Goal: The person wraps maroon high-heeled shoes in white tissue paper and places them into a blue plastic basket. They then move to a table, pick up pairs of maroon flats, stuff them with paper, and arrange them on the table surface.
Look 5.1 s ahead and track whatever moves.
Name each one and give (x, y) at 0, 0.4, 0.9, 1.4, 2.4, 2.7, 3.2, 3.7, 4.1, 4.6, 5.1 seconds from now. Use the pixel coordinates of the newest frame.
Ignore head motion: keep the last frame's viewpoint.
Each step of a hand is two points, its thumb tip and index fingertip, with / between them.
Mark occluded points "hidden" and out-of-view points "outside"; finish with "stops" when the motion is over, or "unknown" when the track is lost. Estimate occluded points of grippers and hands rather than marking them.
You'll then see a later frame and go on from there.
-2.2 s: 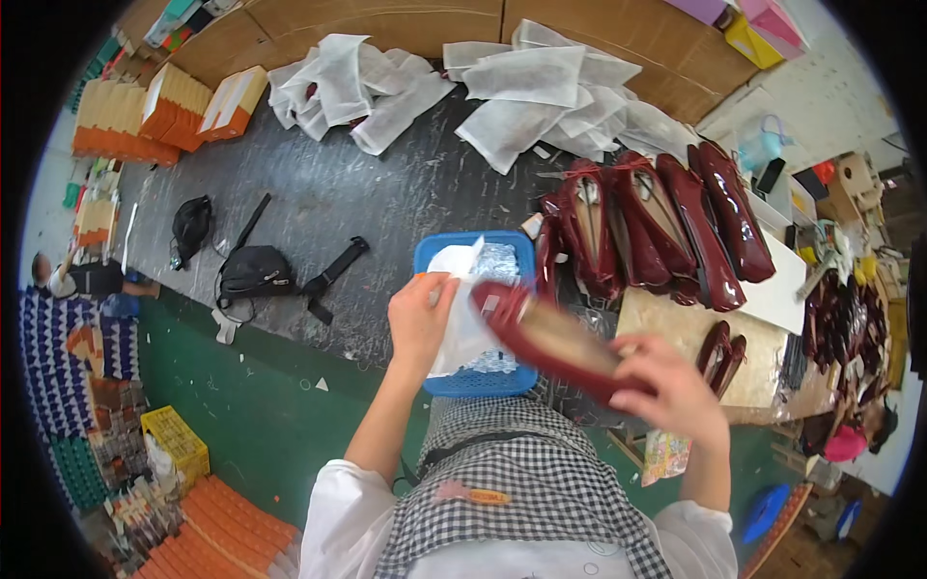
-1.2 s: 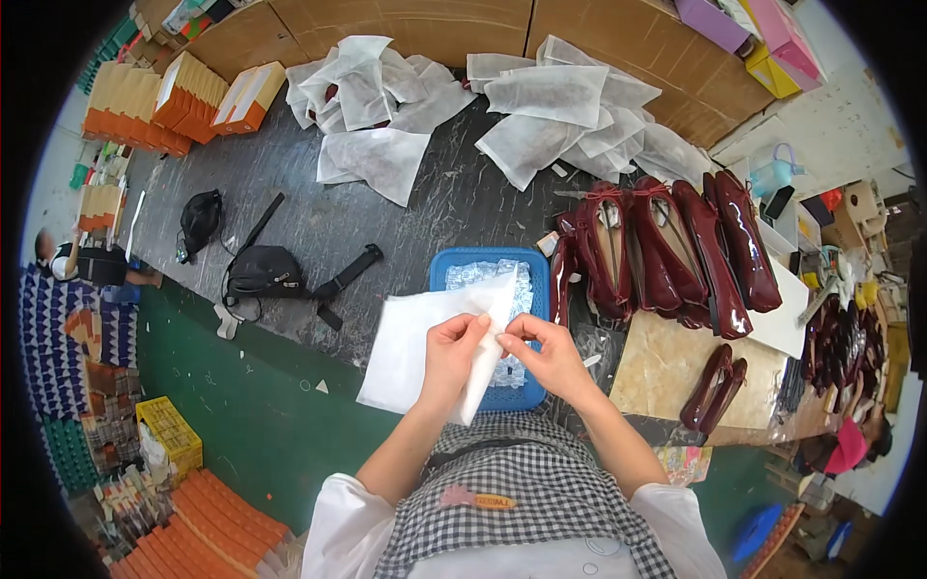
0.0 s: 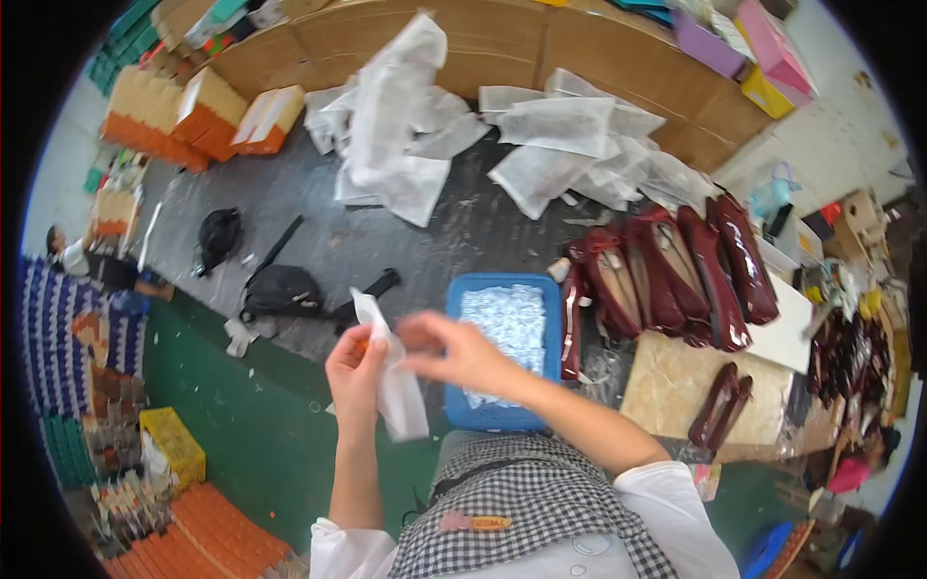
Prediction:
maroon flat shoe: (671, 265) (671, 265) (656, 349) hidden hidden hidden hidden hidden hidden hidden hidden
white fabric shoe bag: (394, 94) (446, 95) (446, 95) (446, 95) hidden hidden hidden hidden hidden hidden hidden
white fabric shoe bag: (391, 369) (506, 369) (486, 314) (367, 216) hidden hidden hidden hidden hidden hidden hidden
left hand: (381, 337)/(378, 326) (470, 327)/(464, 342) (514, 309)/(511, 309) (409, 379)/(391, 350) outside outside outside/(500, 570) (459, 566)/(458, 553) outside/(441, 569) outside outside/(558, 567)
right hand: (407, 356)/(407, 331) (668, 335)/(682, 323) (695, 409)/(710, 397) (417, 247)/(431, 214) outside outside outside (387, 559)/(385, 552) outside outside outside

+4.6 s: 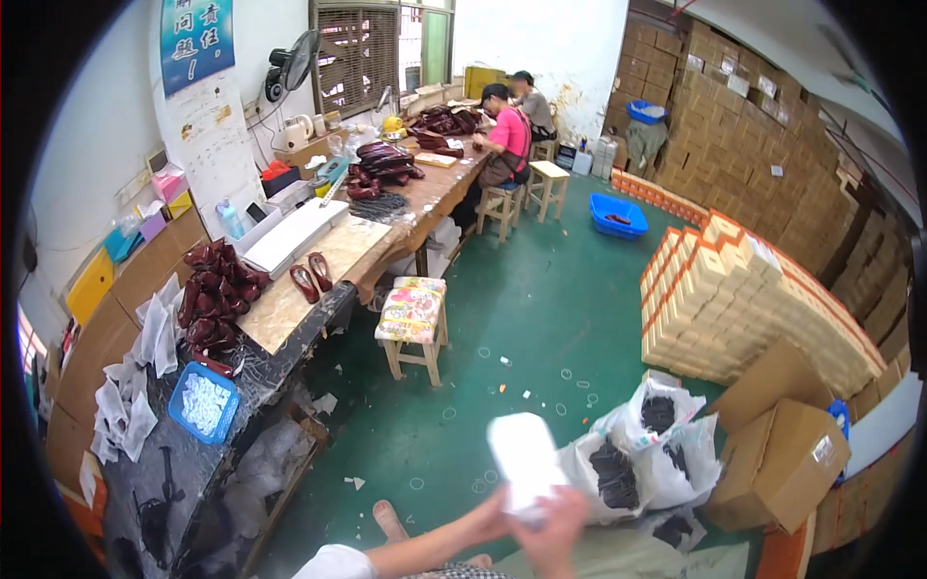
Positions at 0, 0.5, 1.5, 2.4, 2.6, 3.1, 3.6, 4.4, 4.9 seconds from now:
stack of white fabric bags: (527, 463) (333, 403) (312, 288) (313, 288) (314, 280) (280, 287) (228, 295) (264, 297) (285, 295)
left hand: (509, 480)/(536, 483) (351, 439)/(351, 414) (315, 349)/(311, 345) (320, 353)/(318, 331) (323, 351)/(322, 325) (300, 328)/(288, 326) (250, 330)/(262, 311) (206, 333)/(214, 331) (279, 318)/(273, 309)
right hand: (516, 520)/(540, 502) (360, 429)/(362, 422) (332, 347)/(333, 343) (363, 292)/(361, 299) (382, 270)/(380, 274) (312, 319)/(321, 311) (267, 344)/(249, 326) (297, 303)/(305, 296) (327, 309)/(339, 315)

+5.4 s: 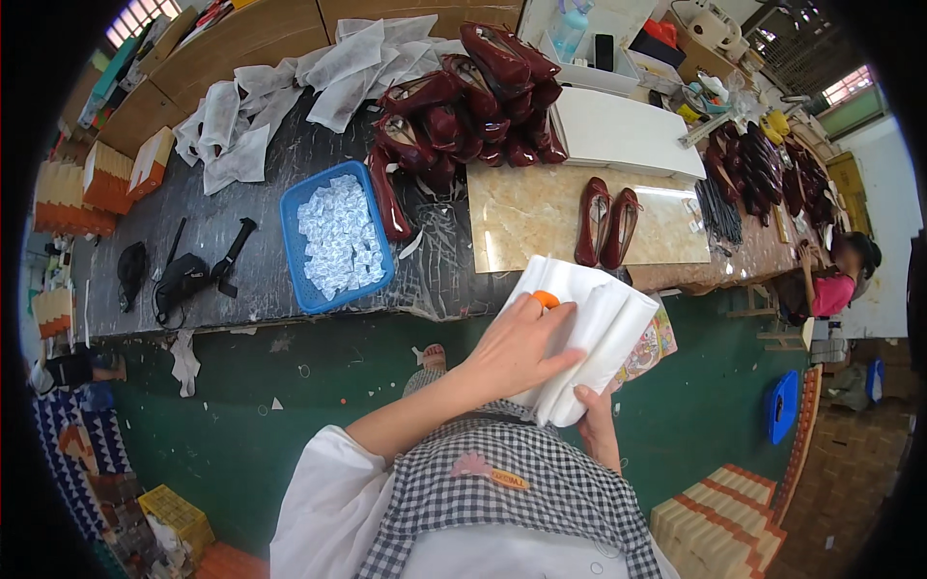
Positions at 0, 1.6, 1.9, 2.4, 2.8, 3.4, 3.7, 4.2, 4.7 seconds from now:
stack of white fabric bags: (582, 333) (461, 238) (461, 246) (462, 246) (460, 242) (431, 219) stops
maroon flat shoe: hidden (422, 92) (422, 92) (422, 92) (422, 92) (422, 92) (410, 91) (360, 187) hidden
white fabric shoe bag: hidden hidden hidden hidden hidden (303, 240) (342, 239) (335, 210) (203, 106)
left hand: (563, 357)/(567, 307) (433, 248)/(414, 217) (512, 251)/(493, 251) (502, 259)/(493, 272) (459, 239)/(456, 248) (293, 218)/(292, 229) (291, 205)/(289, 204) (327, 197)/(328, 202) (248, 200)/(264, 212)
right hand: (579, 386)/(582, 351) (490, 233)/(492, 231) (523, 232)/(516, 239) (528, 283)/(517, 274) (557, 257)/(549, 246) (333, 224)/(337, 227) (432, 114)/(416, 96) (371, 191)/(354, 173) (282, 202)/(285, 208)

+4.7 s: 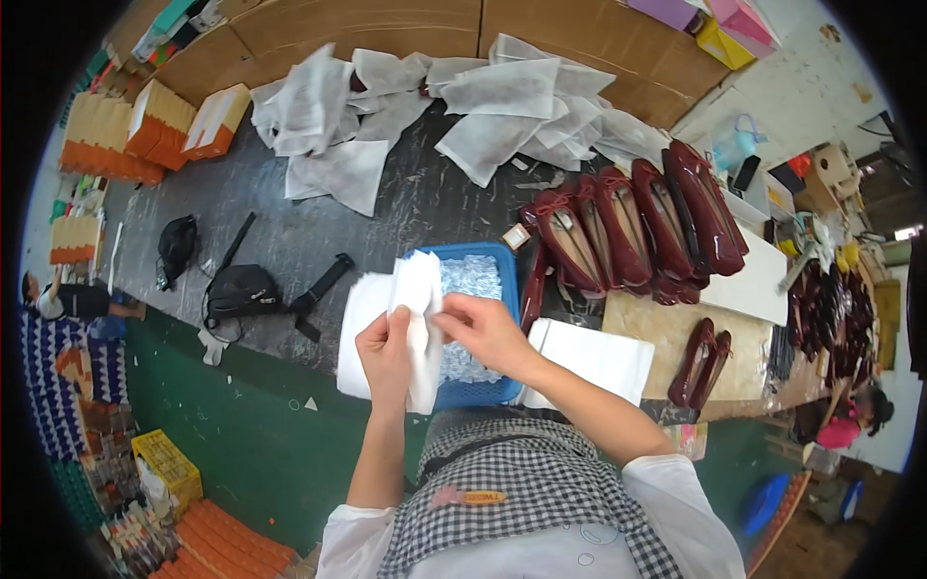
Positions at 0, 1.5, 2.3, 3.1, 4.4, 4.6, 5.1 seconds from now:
maroon flat shoe: (620, 226) (620, 226) (392, 178) hidden hidden hidden hidden
maroon flat shoe: hidden hidden (624, 223) (556, 331) hidden hidden hidden
maroon flat shoe: hidden hidden (568, 234) (568, 234) (503, 343) hidden hidden
white fabric shoe bag: (414, 326) (424, 75) (424, 75) (424, 75) (424, 75) hidden hidden
white fabric shoe bag: hidden (467, 334) (391, 146) (362, 123) (362, 123) hidden hidden
white fabric shoe bag: hidden hidden (418, 275) (443, 302) (374, 106) hidden hidden
white fabric shoe bag: hidden hidden hidden hidden (444, 288) (375, 94) (428, 85)
white fabric shoe bag: hidden hidden hidden hidden hidden (364, 324) (456, 322)
left hand: (393, 304)/(411, 322) (429, 307)/(424, 327) (388, 302)/(391, 323) (465, 285)/(454, 295) (466, 332)/(460, 342) (353, 317)/(363, 336) (489, 300)/(498, 319)
right hand: (440, 319)/(438, 320) (563, 291)/(570, 272) (427, 296)/(420, 292) (602, 371)/(585, 325) (510, 343)/(487, 310) (387, 311)/(386, 294) (502, 314)/(508, 319)

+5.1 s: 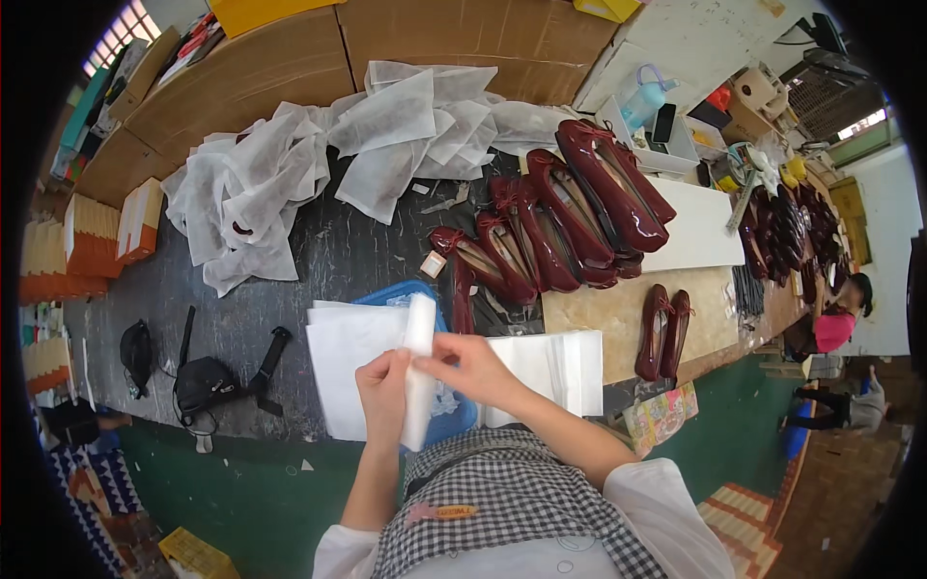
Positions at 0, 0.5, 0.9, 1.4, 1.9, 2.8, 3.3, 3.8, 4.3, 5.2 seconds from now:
maroon flat shoe: (611, 184) (620, 185) (485, 352) hidden hidden hidden hidden hidden hidden hidden
maroon flat shoe: (569, 207) (569, 207) (569, 207) (569, 207) (569, 207) (381, 359) hidden hidden hidden hidden
maroon flat shoe: hidden hidden hidden hidden hidden (462, 235) (466, 222) (478, 224) (435, 274) (483, 402)
white fabric shoe bag: (398, 365) (415, 325) (394, 311) (453, 200) (527, 120) stops
white fabric shoe bag: hidden hidden hidden (371, 298) (389, 349) (377, 338) (223, 146) stops
white fabric shoe bag: hidden hidden hidden hidden (473, 284) (279, 307) (310, 305) (338, 280) (393, 300) (377, 308)
left hand: (405, 351)/(419, 366) (409, 317)/(406, 316) (408, 324)/(403, 324) (414, 351)/(407, 369) (372, 326)/(384, 339) (424, 405)/(415, 389) (371, 259)/(344, 260) (376, 269)/(374, 252) (412, 342)/(414, 327) (436, 353)/(434, 333)
right hand: (419, 363)/(428, 364) (643, 232)/(653, 197) (514, 392)/(499, 364) (475, 280)/(464, 266) (584, 238)/(592, 225) (394, 334)/(381, 329) (498, 266)/(489, 227) (514, 281)/(513, 253) (478, 350)/(470, 306) (533, 429)/(513, 407)

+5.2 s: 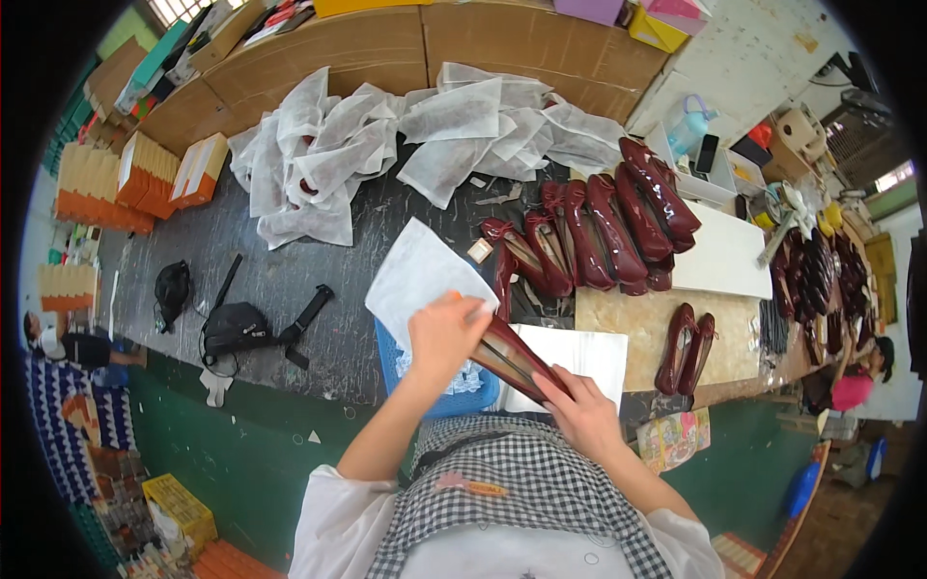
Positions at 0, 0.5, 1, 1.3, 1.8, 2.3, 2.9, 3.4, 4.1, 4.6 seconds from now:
stack of white fabric bags: (569, 368) (564, 367) (549, 371) (557, 369) (550, 372) (565, 364) stops
maroon flat shoe: (659, 188) (659, 188) (659, 188) (659, 188) (659, 188) (659, 188) (658, 180) (553, 335) hidden hidden
maroon flat shoe: hidden hidden hidden hidden hidden hidden hidden (664, 192) (675, 197) (508, 322)
white fabric shoe bag: (423, 282) (535, 141) stops
white fabric shoe bag: hidden hidden hidden hidden hidden (407, 333) (464, 353) (479, 317) (495, 87) (495, 87)
white fabric shoe bag: hidden hidden hidden hidden hidden hidden hidden hidden (477, 301) (457, 291)
left hand: (476, 314)/(477, 297) (541, 375)/(532, 359) (596, 375)/(560, 367) (603, 375)/(577, 369) (577, 369)/(567, 379) (435, 315)/(441, 323) (447, 306)/(445, 303) (503, 307)/(500, 305) (460, 286)/(457, 292) (468, 307)/(464, 313)
right hand: (554, 403)/(539, 376) (593, 361)/(589, 346) (600, 394)/(596, 380) (601, 395)/(597, 382) (622, 390)/(622, 375) (580, 379)/(574, 364) (660, 214)/(671, 194) (587, 356)/(581, 336) (679, 224)/(687, 210) (535, 341)/(521, 317)

